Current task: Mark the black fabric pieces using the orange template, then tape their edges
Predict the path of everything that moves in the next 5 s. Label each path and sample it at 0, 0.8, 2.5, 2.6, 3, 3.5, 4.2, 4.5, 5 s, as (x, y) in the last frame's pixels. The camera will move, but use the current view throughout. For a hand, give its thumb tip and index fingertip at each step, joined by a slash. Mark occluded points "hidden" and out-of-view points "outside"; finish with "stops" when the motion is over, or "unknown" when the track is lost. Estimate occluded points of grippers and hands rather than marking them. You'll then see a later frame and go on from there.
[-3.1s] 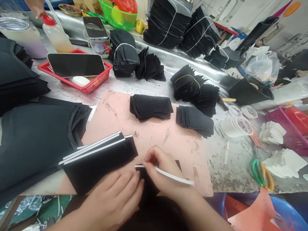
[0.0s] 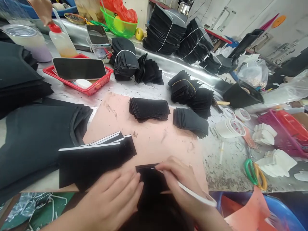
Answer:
white tape roll: (197, 194) (201, 176) (173, 117) (173, 112) (197, 183) (175, 178) (200, 177) (211, 175) (213, 179)
black fabric piece: (153, 180) (157, 178) hidden (99, 160) (94, 157) stops
black fabric piece: (150, 107) (150, 107) (145, 107) (144, 107) (157, 156) (156, 183) (158, 182) (162, 178) (159, 176)
left hand: (137, 203)/(144, 190) (147, 203)/(146, 182) unknown
right hand: (167, 170)/(155, 168) (173, 161)/(173, 165) (156, 112)/(152, 105) (154, 110)/(151, 102) (171, 162)/(161, 164) (151, 169)/(141, 157) (175, 162)/(172, 167) (182, 163)/(179, 160) (191, 161)/(184, 162)

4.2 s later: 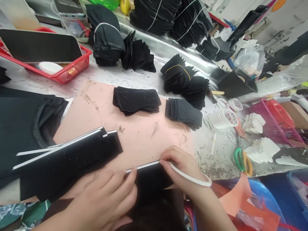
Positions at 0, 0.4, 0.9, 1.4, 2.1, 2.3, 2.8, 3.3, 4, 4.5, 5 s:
white tape roll: (190, 175) (202, 172) (203, 175) (199, 149) (170, 120) (159, 116) (181, 195) (168, 182) (196, 179) (202, 174) (214, 161)
black fabric piece: (147, 181) (152, 175) (150, 173) (150, 177) (92, 164) (70, 159) stops
black fabric piece: (137, 99) (137, 99) (137, 99) (137, 99) (133, 99) (130, 100) (141, 185) (140, 187) (156, 183) (150, 173) (149, 173)
left hand: (135, 213)/(135, 188) (155, 186)/(161, 174) (162, 182)/(162, 173) (151, 187)/(160, 172) unknown
right hand: (165, 159)/(162, 165) (173, 160)/(169, 157) (182, 157)/(175, 158) (175, 152)/(172, 158) (147, 115)/(141, 108) (138, 110)/(131, 106) (149, 174)/(139, 172) (142, 170)/(135, 159) (168, 165)/(164, 163) (178, 159)/(175, 159) (183, 143)/(179, 140)

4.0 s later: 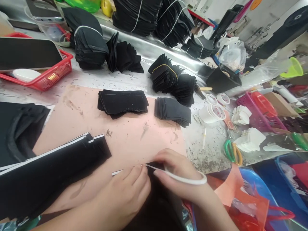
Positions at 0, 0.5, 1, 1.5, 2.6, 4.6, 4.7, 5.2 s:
white tape roll: (185, 177) (191, 171) (200, 157) (161, 120) (172, 181) (157, 133) (168, 178) (152, 188)
black fabric piece: (148, 185) (142, 175) (141, 176) (42, 177) (39, 181) hidden hidden hidden
black fabric piece: (123, 101) (123, 101) (123, 101) (120, 103) (136, 193) (40, 174) stops
black fabric piece: hidden hidden hidden hidden (120, 104) (117, 110) (121, 162) (125, 201)
left hand: (143, 191)/(150, 177) (147, 183)/(156, 175) (153, 196)/(154, 178) (44, 215)/(57, 187) outside/(119, 210) (70, 216)/(81, 189) (88, 223)/(100, 197) outside/(119, 209)
right hand: (158, 166)/(154, 164) (169, 159)/(165, 159) (170, 142)/(167, 140) (138, 116)/(130, 111) (140, 183)/(139, 176) (133, 125)/(125, 126) (139, 157)/(129, 160) (124, 182)/(111, 174)

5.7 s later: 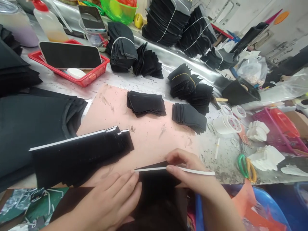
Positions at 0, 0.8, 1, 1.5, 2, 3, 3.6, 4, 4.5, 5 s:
white tape roll: (195, 171) (204, 167) (204, 172) (185, 133) (181, 149) (191, 173) (199, 174) (204, 171) (188, 133) (166, 113)
black fabric piece: (155, 181) (163, 173) (160, 172) (149, 188) (75, 154) (75, 154) (75, 154) (75, 154) (75, 154) hidden
black fabric piece: (146, 102) (146, 102) (146, 102) (146, 102) (142, 133) (152, 182) (164, 179) (164, 174) (150, 185) (76, 155)
left hand: (140, 212)/(143, 187) (164, 185)/(165, 159) (166, 180)/(169, 157) (143, 190)/(157, 174) (119, 193)/(129, 173) (130, 206)/(140, 189) (163, 184)/(160, 165) (168, 186)/(171, 158) (148, 186)/(162, 174) (110, 175)/(120, 159)
right hand: (165, 166)/(164, 164) (182, 155)/(181, 158) (181, 156)/(177, 158) (164, 123)/(159, 118) (157, 136)/(150, 136) (159, 169)/(157, 162) (174, 163)/(170, 157) (182, 156)/(178, 159) (167, 124)/(162, 117) (149, 107)/(144, 99)

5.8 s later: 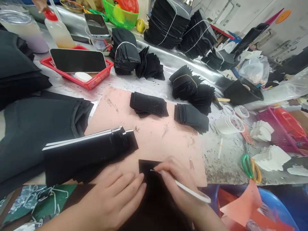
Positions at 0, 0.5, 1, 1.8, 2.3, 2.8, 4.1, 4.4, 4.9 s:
white tape roll: (193, 191) (174, 174) (198, 180) (217, 180) (214, 154) (175, 114) (178, 163) (195, 162) (197, 166)
black fabric piece: (153, 176) (154, 180) (158, 178) (165, 174) (153, 174) (81, 150) (79, 155) stops
black fabric piece: (149, 103) (149, 103) (149, 103) (149, 103) (149, 103) (145, 103) (154, 171) (159, 169) (166, 167)
left hand: (134, 201)/(147, 189) (137, 188)/(147, 178) (147, 178)/(152, 165) (173, 182)/(178, 162) (160, 186)/(174, 174) (110, 179)/(122, 161) (139, 186)/(149, 176) (145, 190)/(150, 174) (167, 176)/(164, 160)
right hand: (162, 173)/(154, 173) (151, 160)/(145, 151) (173, 160)/(172, 165) (192, 162)/(187, 163) (186, 138)/(182, 135) (159, 110)/(155, 103) (153, 155)/(147, 147) (166, 158)/(166, 153) (176, 153)/(173, 154)

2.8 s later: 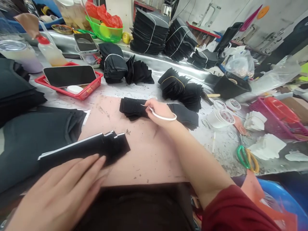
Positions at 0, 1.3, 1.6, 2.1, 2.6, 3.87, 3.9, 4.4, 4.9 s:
white tape roll: (164, 115) (166, 161) (182, 158) (185, 162) (198, 156) (166, 162) (165, 162) (187, 156) (188, 163)
black fabric piece: (135, 107) (146, 171) (151, 168) (158, 166) (164, 163) (79, 162) stops
black fabric piece: hidden (138, 107) (138, 107) (138, 107) (138, 107) (145, 171) (144, 171) (148, 165) (160, 164)
left hand: (101, 180)/(112, 162) (130, 185)/(140, 176) (137, 189)/(142, 174) (159, 174)/(156, 159) (166, 169)/(168, 151) unknown
right hand: (148, 112)/(144, 106) (143, 156)/(137, 148) (156, 157)/(156, 153) (167, 152)/(163, 153) (178, 147)/(174, 148) (144, 156)/(139, 146) (143, 156)/(138, 146) (159, 154)/(159, 151) (167, 151)/(166, 152)

